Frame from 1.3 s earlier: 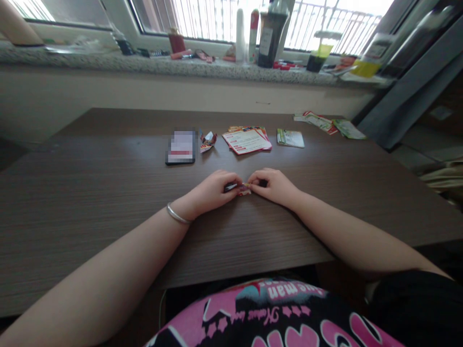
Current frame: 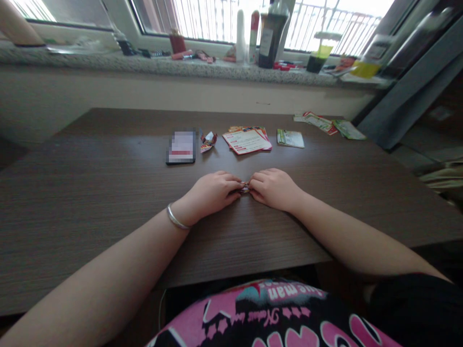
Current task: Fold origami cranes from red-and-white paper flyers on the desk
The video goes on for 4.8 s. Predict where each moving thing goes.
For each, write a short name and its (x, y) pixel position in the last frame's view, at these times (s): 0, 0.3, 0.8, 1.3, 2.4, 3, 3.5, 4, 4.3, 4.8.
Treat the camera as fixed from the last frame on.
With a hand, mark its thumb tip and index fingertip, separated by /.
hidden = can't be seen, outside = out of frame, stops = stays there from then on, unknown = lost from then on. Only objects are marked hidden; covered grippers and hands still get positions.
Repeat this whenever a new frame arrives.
folded paper crane: (245, 187) (245, 188) (246, 188) (245, 184) (242, 173) (245, 175) (244, 176) (245, 182) (246, 186) (247, 190)
left hand: (240, 195)/(244, 188) (241, 193)/(242, 187) (243, 189)/(242, 190) (243, 178)/(240, 181) (248, 182)/(249, 181) (242, 186)/(241, 190) (245, 182)/(244, 183) (247, 183)/(245, 188) (248, 187)/(245, 191) (248, 191)/(242, 196)
right hand: (250, 191)/(253, 190) (253, 188)/(252, 188) (248, 190)/(249, 188) (250, 184)/(250, 187) (247, 180)/(250, 182) (246, 187)/(252, 191) (248, 187)/(253, 190) (254, 180)/(253, 175) (250, 184)/(250, 176) (250, 186)/(250, 179)

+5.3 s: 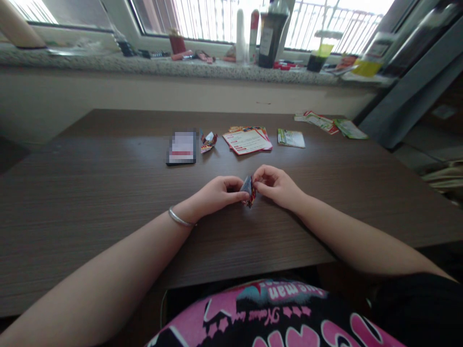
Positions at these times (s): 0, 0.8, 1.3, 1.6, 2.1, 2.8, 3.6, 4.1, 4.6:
folded paper crane: (249, 191) (248, 194) (245, 193) (247, 192) (245, 191) (243, 190) (240, 185) stops
left hand: (251, 197)/(247, 198) (252, 196)/(246, 201) (252, 195)/(247, 198) (254, 191)/(249, 193) (253, 191)/(246, 194) (252, 191)/(244, 193) (252, 183)/(246, 188) stops

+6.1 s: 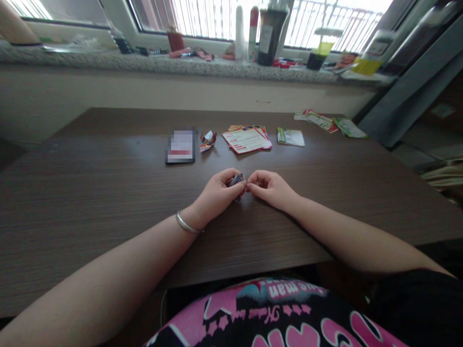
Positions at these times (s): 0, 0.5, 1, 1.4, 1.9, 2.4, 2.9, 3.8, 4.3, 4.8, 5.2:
folded paper crane: (239, 184) (240, 185) (241, 183) (241, 184) (242, 183) (243, 177) (246, 176) (248, 182) (246, 180) (247, 173) (245, 175)
left hand: (249, 184)/(244, 187) (251, 184)/(246, 187) (246, 185)/(245, 190) (248, 186)/(245, 190) (250, 180)/(246, 187) (250, 184)/(247, 173) (248, 184)/(246, 182) (242, 185)/(246, 183) (241, 180)/(237, 178) (247, 185)/(244, 174) (244, 178)/(242, 180)
right hand: (246, 188)/(249, 189) (247, 186)/(249, 187) (247, 189)/(250, 188) (248, 190)/(251, 188) (250, 186)/(249, 185) (248, 183)/(250, 186) (247, 184)/(250, 182) (252, 178)/(253, 178) (248, 181)/(252, 182) (251, 175)/(253, 176) (248, 178)/(250, 178)

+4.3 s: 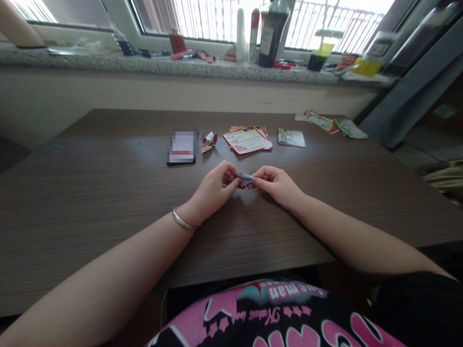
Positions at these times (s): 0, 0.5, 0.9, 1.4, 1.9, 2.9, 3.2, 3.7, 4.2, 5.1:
left hand: (242, 181)/(237, 178) (248, 185)/(244, 174) (245, 178)/(242, 180) (240, 174)/(240, 180) (241, 173)/(242, 177) (241, 172)/(238, 177) (247, 180)/(243, 183) (246, 179)/(245, 186) (243, 179)/(239, 186) (246, 179)/(243, 183)
right hand: (248, 181)/(252, 182) (252, 175)/(253, 176) (249, 178)/(250, 178) (251, 176)/(255, 178) (255, 172)/(261, 176) (250, 176)/(252, 178) (247, 182)/(251, 184) (246, 182)/(249, 185) (249, 180)/(255, 183) (245, 182)/(248, 183)

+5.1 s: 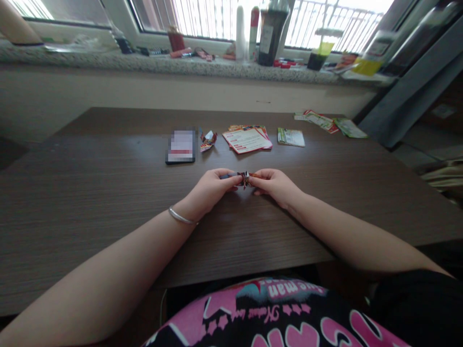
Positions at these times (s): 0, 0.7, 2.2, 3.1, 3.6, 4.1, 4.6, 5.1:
folded paper crane: (245, 178) (245, 176) (246, 174) (244, 177) (247, 175) (245, 174) (245, 171) (247, 163)
left hand: (246, 177)/(242, 182) (239, 172)/(244, 176) (237, 173)/(244, 171) (240, 174)/(244, 176) (238, 171)/(243, 172) (237, 172)/(243, 173) (237, 169)/(243, 169) (233, 163)/(234, 170)
right hand: (244, 180)/(248, 182) (250, 176)/(250, 175) (251, 174)/(247, 171) (248, 175)/(245, 173) (251, 172)/(248, 170) (251, 173)/(247, 171) (251, 170)/(247, 168) (261, 162)/(258, 166)

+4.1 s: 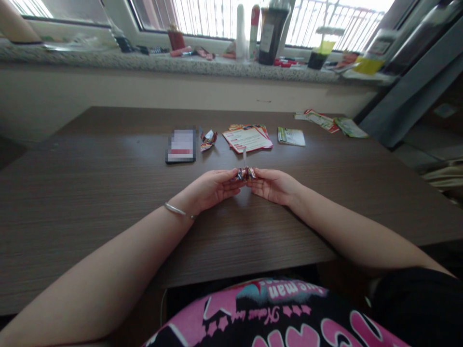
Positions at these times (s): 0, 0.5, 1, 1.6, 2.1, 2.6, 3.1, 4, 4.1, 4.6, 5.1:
folded paper crane: (245, 173) (245, 171) (248, 163) (240, 150) (245, 168) (258, 149) (221, 148) (215, 142) stops
red-and-white paper flyer: (247, 139) (247, 139) (247, 139) (247, 139) (247, 139) (247, 139) (247, 139) (247, 139) (242, 135) (243, 133) (250, 154)
left hand: (237, 172)/(243, 173) (237, 169)/(243, 169) (233, 163)/(234, 170) (223, 155)/(224, 164) (240, 174)/(238, 182) (227, 179)/(224, 175) (213, 173)/(203, 178) stops
right hand: (251, 173)/(247, 171) (251, 170)/(247, 168) (261, 162)/(258, 166) (266, 155)/(271, 163) (250, 166)/(258, 168) (262, 146)/(266, 150) (227, 143)/(228, 144) (239, 145)/(239, 135) (242, 153)/(240, 141) (244, 142)/(244, 145) (251, 170)/(253, 173)

